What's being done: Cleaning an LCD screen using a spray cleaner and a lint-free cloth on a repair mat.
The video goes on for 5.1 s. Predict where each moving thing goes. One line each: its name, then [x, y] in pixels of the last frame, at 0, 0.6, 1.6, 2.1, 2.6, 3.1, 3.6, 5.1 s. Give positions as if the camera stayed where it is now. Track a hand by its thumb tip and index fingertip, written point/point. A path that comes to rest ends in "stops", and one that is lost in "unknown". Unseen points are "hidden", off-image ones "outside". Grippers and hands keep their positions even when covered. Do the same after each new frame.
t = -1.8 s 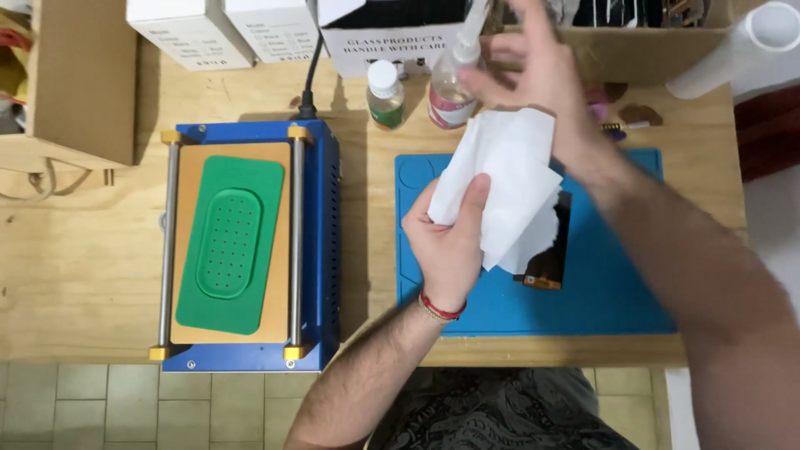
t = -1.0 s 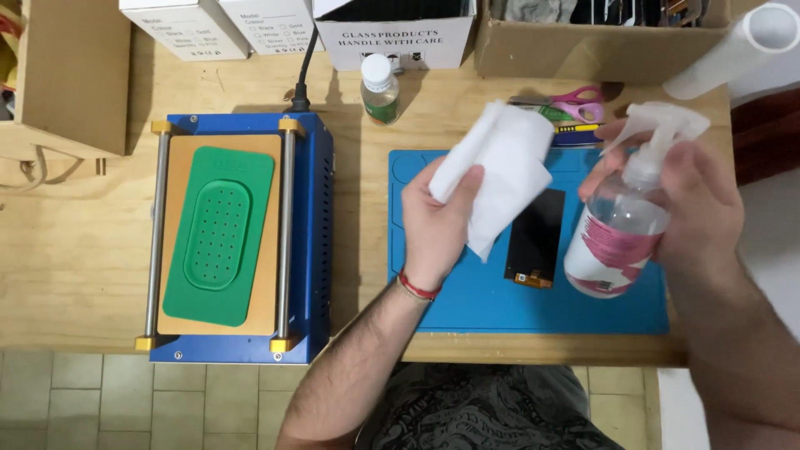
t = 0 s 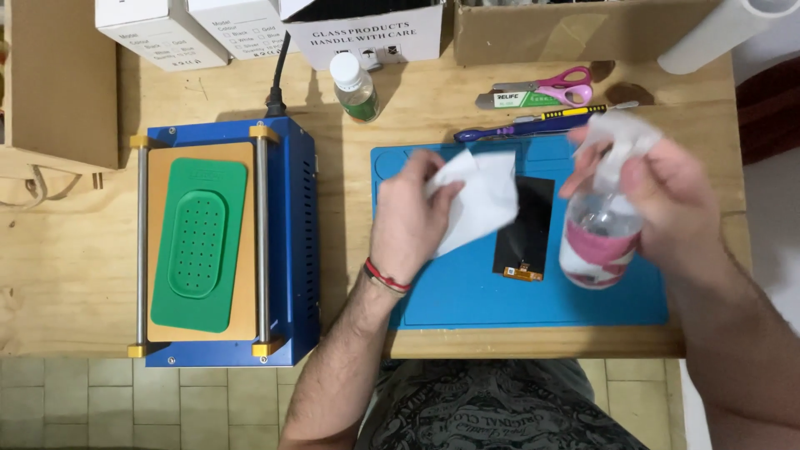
clear spray bottle with pink label: [605, 215] [533, 214] [497, 207] [429, 66] [422, 97] stops
white lint-free cloth: [475, 198] [430, 127] [434, 124] [338, 105] [481, 139] [547, 208] [522, 207] [545, 225]
left hand: [454, 184]/[441, 174] [403, 151]/[397, 126] [404, 153]/[395, 121] [329, 169]/[292, 144] [446, 174]/[428, 139] [493, 232]/[495, 179] [492, 264]/[495, 181] [494, 266]/[494, 183]
right hand: [623, 165]/[578, 141] [510, 160]/[496, 163] [460, 144]/[459, 165] [423, 36]/[446, 3] [516, 154]/[489, 131] [587, 203]/[568, 190] [515, 282]/[511, 210] [537, 319]/[541, 229]

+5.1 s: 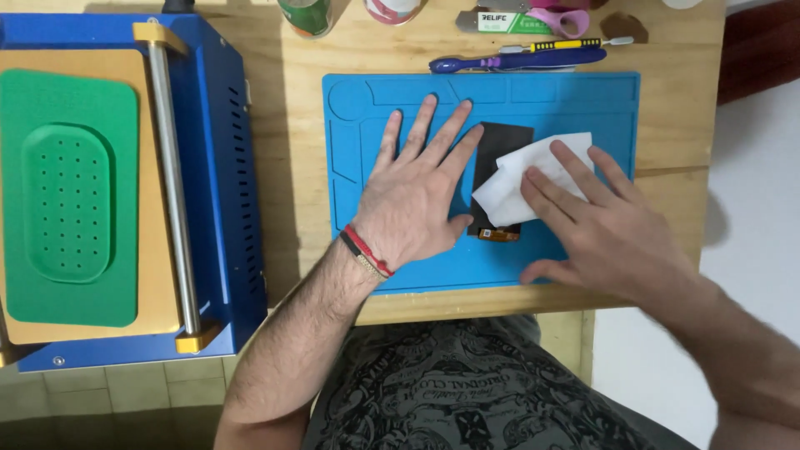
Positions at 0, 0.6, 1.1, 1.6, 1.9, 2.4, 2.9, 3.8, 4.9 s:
white lint-free cloth: [531, 179] [516, 171] [509, 193] [490, 201] [480, 187] [481, 211] [478, 205] [508, 171] [502, 226]
left hand: [470, 223]/[478, 126] [487, 232]/[481, 208] [495, 259]/[494, 242] [505, 284]/[492, 247] [504, 282]/[490, 248] [503, 282]/[488, 265] [503, 283]/[482, 274] stops
right hand: [515, 281]/[527, 183] [539, 207]/[515, 172] [535, 227]/[510, 202] [518, 273]/[487, 207] [510, 270]/[478, 186] [530, 285]/[480, 201] [522, 265]/[473, 187] [535, 255]/[505, 188] [541, 308]/[498, 229]

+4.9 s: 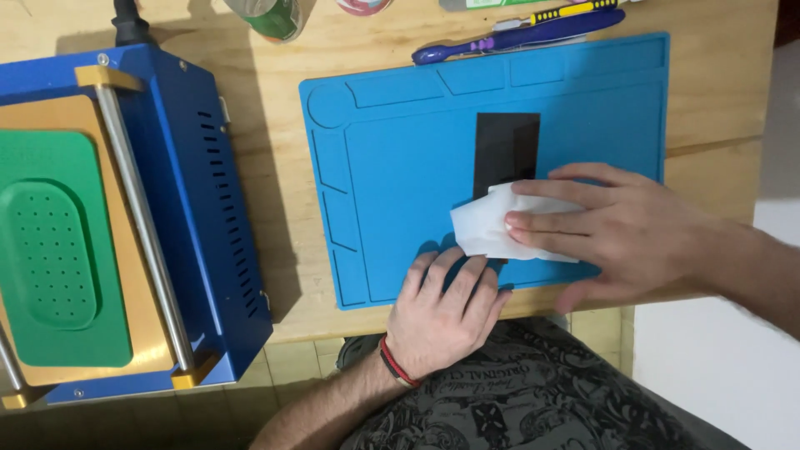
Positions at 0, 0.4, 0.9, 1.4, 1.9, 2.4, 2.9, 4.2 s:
white lint-free cloth: [510, 224] [491, 221] [491, 118] [507, 106] [510, 119] [497, 158] [535, 95] outside
black LCD screen: [505, 170] [505, 170] [505, 170] [505, 170] [505, 170] [505, 170] [505, 170] [595, 190]
left hand: [511, 290]/[490, 275] [508, 292]/[487, 276] [512, 296]/[493, 275] [524, 300]/[503, 235] [525, 298]/[501, 236] [526, 296]/[503, 234] [525, 295]/[506, 236] [564, 192]/[559, 194]
right hand: [557, 311]/[504, 229] [548, 309]/[489, 225] [533, 224]/[482, 145] [543, 177]/[496, 136] [538, 188]/[499, 147] [532, 217]/[489, 185] [537, 164]/[530, 113] [717, 16]/[725, 8]

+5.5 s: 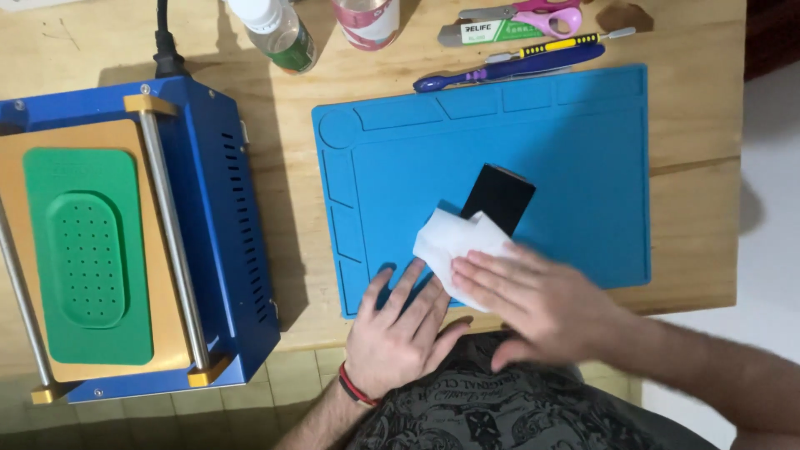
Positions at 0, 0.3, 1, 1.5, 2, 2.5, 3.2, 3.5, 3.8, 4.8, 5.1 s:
white lint-free cloth: [466, 254] [471, 268] [490, 237] [464, 244] [454, 239] [453, 247] [472, 242] [494, 228] [497, 239] [464, 262] [452, 249]
left hand: [473, 327]/[450, 285] [470, 328]/[446, 296] [467, 319]/[437, 306] [461, 315]/[431, 312] [456, 324]/[426, 324] [455, 326]/[428, 324] [455, 316]/[417, 327] [459, 313]/[420, 324] [461, 313]/[421, 326] [462, 310]/[423, 322] [461, 312]/[424, 319]
right hand: [489, 354]/[465, 262] [509, 364]/[468, 279] [490, 360]/[468, 250] [489, 346]/[463, 260] [467, 354]/[462, 252] [454, 355]/[456, 258] [457, 354]/[476, 254] [467, 342]/[494, 237] [479, 347]/[501, 243] [484, 349]/[487, 253] [484, 346]/[470, 254]

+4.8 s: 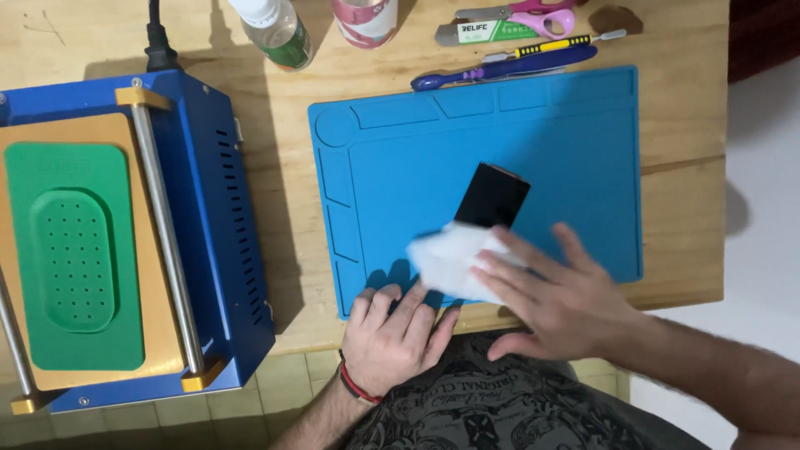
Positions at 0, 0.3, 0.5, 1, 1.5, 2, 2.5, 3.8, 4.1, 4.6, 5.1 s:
white lint-free cloth: [462, 261] [450, 249] [461, 244] [439, 231] [469, 180] [496, 197] [454, 268] [473, 259] [477, 250] [496, 209] [432, 301]
left hand: [461, 309]/[422, 321] [460, 311]/[423, 319] [462, 310]/[425, 323] [462, 307]/[426, 320] [464, 301]/[429, 321] [464, 298]/[429, 318] [454, 312]/[422, 333] [484, 308]/[455, 257] [483, 307]/[457, 256] [480, 308]/[458, 252] [457, 356]/[426, 327]
right hand: [483, 347]/[486, 252] [483, 345]/[468, 253] [490, 338]/[484, 241] [481, 327]/[461, 237] [483, 289]/[479, 188] [486, 312]/[500, 207] [480, 367]/[468, 271] [460, 360]/[488, 261] [453, 352]/[487, 253] [447, 311]/[501, 226] [464, 335]/[459, 314]

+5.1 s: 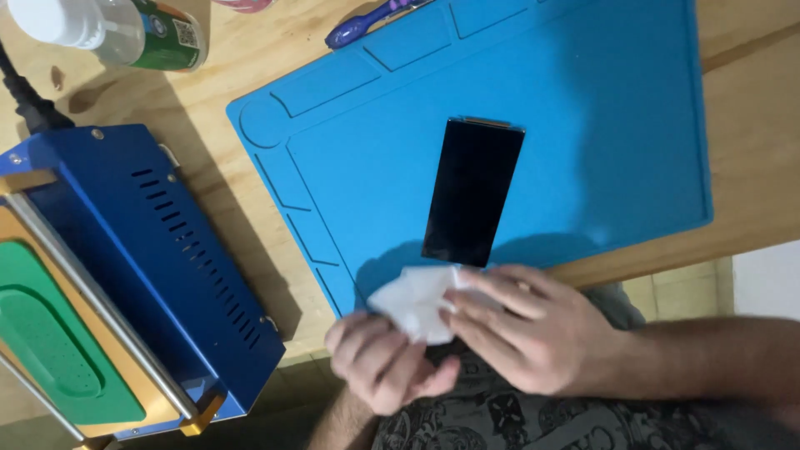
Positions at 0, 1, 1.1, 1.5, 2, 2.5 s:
white lint-free cloth: [422, 301] [508, 299] [487, 318] [532, 264] [505, 198] [508, 203]
left hand: [459, 357]/[419, 333] [484, 299]/[474, 278] [468, 302]/[468, 285] [486, 331]/[493, 271] [480, 228]/[462, 159] [481, 231]/[461, 159]
right hand: [461, 338]/[453, 314] [523, 300]/[502, 276] [534, 328]/[498, 295] [548, 296]/[532, 259] [510, 216]/[489, 180] [524, 227]/[494, 186]

